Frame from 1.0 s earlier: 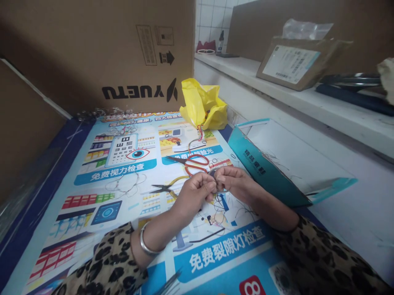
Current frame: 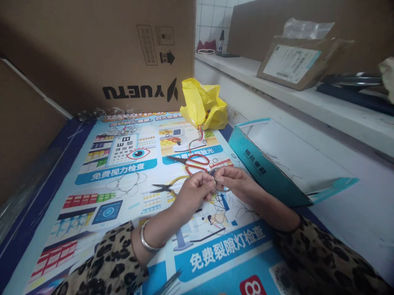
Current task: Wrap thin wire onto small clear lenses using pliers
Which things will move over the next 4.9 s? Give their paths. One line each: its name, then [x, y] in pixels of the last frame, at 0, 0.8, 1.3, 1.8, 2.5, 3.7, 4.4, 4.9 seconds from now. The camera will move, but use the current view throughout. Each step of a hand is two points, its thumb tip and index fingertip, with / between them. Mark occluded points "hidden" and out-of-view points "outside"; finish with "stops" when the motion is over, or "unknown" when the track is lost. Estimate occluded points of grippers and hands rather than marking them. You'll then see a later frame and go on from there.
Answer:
yellow-handled pliers: [167, 188] [167, 188] [167, 188] [167, 188] [167, 188] [167, 188] [174, 183] [162, 191]
small clear lens with thin wire: [217, 183] [217, 183] [216, 183] [215, 182] [216, 182] [130, 195] [126, 189] [116, 192]
left hand: [216, 181]/[213, 184] [216, 182]/[213, 185] [214, 180]/[212, 184] [215, 179]/[212, 188] [215, 181]/[214, 186] [128, 181]/[131, 184] [123, 181]/[126, 184] [111, 183]/[116, 186]
right hand: [219, 178]/[219, 183] [219, 180]/[218, 184] [217, 180]/[217, 183] [217, 182]/[218, 187] [218, 179]/[220, 183] [167, 199]/[164, 186] [174, 188]/[177, 184] [155, 207]/[157, 196]

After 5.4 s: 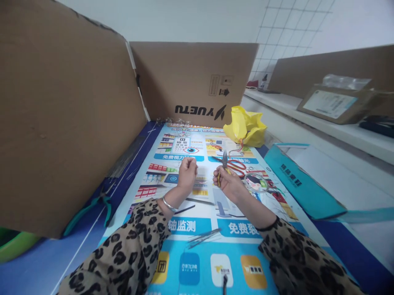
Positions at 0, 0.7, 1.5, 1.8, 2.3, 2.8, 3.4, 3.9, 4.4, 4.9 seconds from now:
yellow-handled pliers: [225, 166] [219, 170] [218, 171] [221, 169] [214, 176] [215, 176] [213, 173] [211, 173] [224, 164] [222, 167]
small clear lens with thin wire: [195, 169] [210, 176] [206, 177] [202, 172] [201, 171] [202, 171] [202, 173] [202, 174] [202, 171] [206, 173]
right hand: [220, 169]/[219, 170] [216, 173]/[215, 175] [214, 174]/[212, 174] [218, 172]/[217, 171] [212, 180]/[213, 176] [213, 179]/[215, 177] [220, 174]/[219, 173] [216, 176]/[214, 172] [221, 168]/[217, 172] [218, 172]/[218, 171]

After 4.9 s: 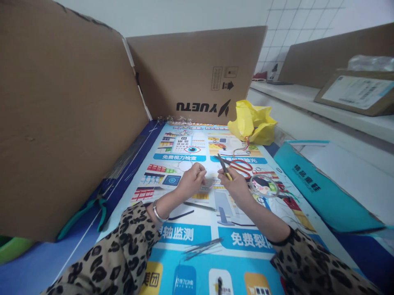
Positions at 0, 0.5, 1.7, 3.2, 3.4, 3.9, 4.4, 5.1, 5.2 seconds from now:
yellow-handled pliers: [225, 168] [220, 172] [217, 176] stops
left hand: [206, 172]/[205, 174] [208, 176]/[207, 178] [207, 176]/[208, 179] [200, 174]/[199, 175] [200, 174]/[200, 174] [200, 174]/[199, 174] [201, 177]/[200, 177] stops
right hand: [220, 174]/[220, 173] [217, 177]/[214, 176] [215, 180]/[212, 180] [226, 177]/[222, 174] [226, 177]/[222, 175] [225, 177]/[222, 175] [226, 178]/[223, 176] stops

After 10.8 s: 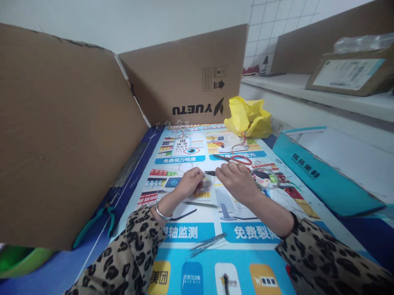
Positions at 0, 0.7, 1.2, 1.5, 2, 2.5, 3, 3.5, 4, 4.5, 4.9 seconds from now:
left hand: [203, 176]/[203, 179] [202, 178]/[204, 181] [201, 178]/[203, 179] [202, 180]/[203, 180] [202, 182]/[203, 181] [203, 182]/[203, 181] [200, 178]/[200, 178] [201, 178]/[201, 179] [196, 176]/[196, 175] stops
right hand: [224, 172]/[221, 171] [222, 175]/[219, 175] [223, 175]/[221, 175] [222, 176]/[220, 176] [222, 177]/[222, 178] [222, 176]/[222, 178] [223, 175]/[222, 176] [222, 175]/[222, 177] [219, 179]/[224, 173] [212, 182]/[211, 175] [205, 191]/[204, 187]

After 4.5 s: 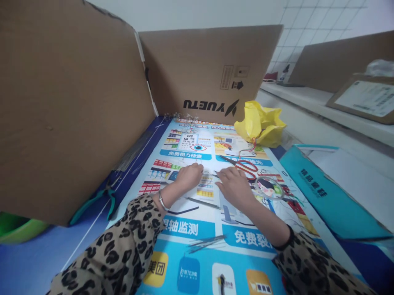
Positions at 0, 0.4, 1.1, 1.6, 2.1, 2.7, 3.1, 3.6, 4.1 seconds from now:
right hand: [217, 182]/[216, 175] [209, 190]/[208, 186] [212, 186]/[208, 184] [213, 185]/[208, 182] [211, 186]/[208, 187] [215, 183]/[211, 180] [215, 183]/[210, 180] [212, 189]/[205, 183] [211, 188]/[206, 180]

